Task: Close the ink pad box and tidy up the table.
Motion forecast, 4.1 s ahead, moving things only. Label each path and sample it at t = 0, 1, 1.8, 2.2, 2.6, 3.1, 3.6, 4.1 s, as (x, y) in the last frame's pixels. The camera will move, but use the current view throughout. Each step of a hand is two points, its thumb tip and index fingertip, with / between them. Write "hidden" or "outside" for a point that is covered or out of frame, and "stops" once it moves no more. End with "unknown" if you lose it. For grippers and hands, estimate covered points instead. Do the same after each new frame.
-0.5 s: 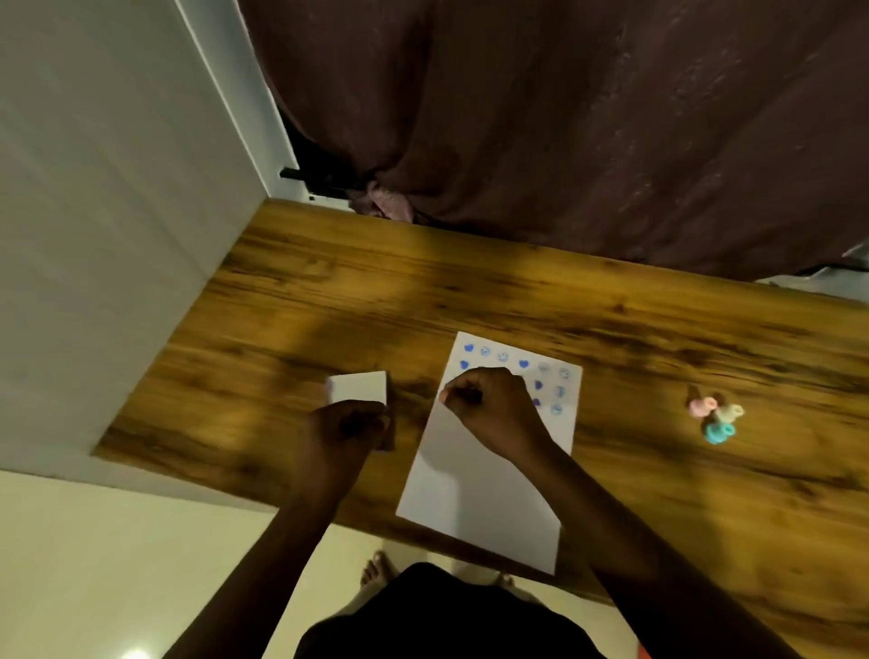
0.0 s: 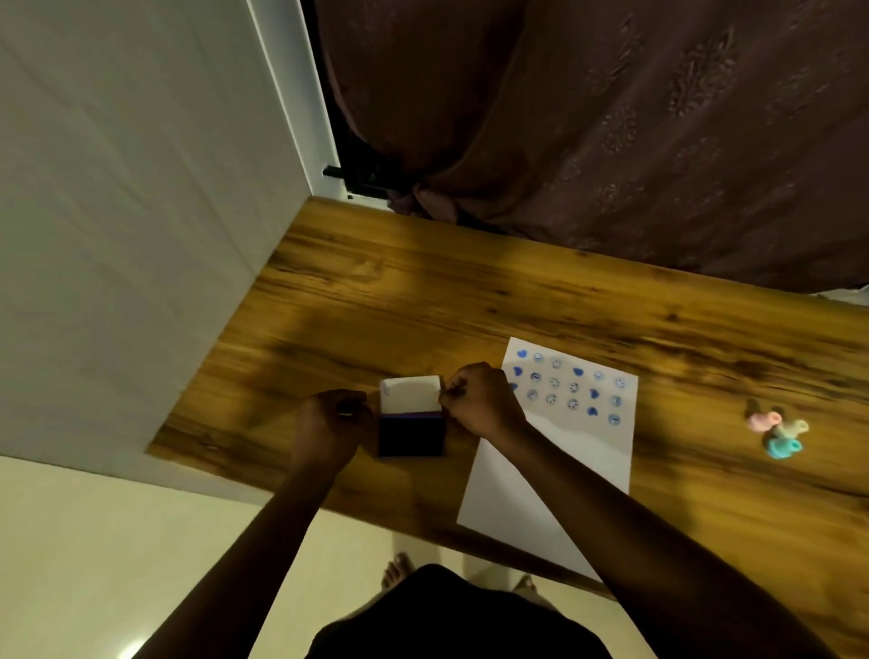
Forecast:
ink pad box with white lid: (411, 417) (411, 418) (407, 442) (405, 445) (414, 436) (561, 422) (708, 465) (706, 467)
left hand: (369, 419)/(379, 409) (374, 411)/(383, 401) (365, 430)/(377, 427) (373, 444)/(376, 427) (383, 436)/(382, 418) (537, 419)/(530, 392) (699, 455)/(692, 440) (699, 460)/(691, 447)
right hand: (439, 396)/(446, 395) (440, 412)/(448, 392) (436, 445)/(433, 430) (431, 443)/(435, 424) (441, 441)/(446, 419) (602, 441)/(610, 422) (758, 489)/(760, 471) (754, 487)/(760, 479)

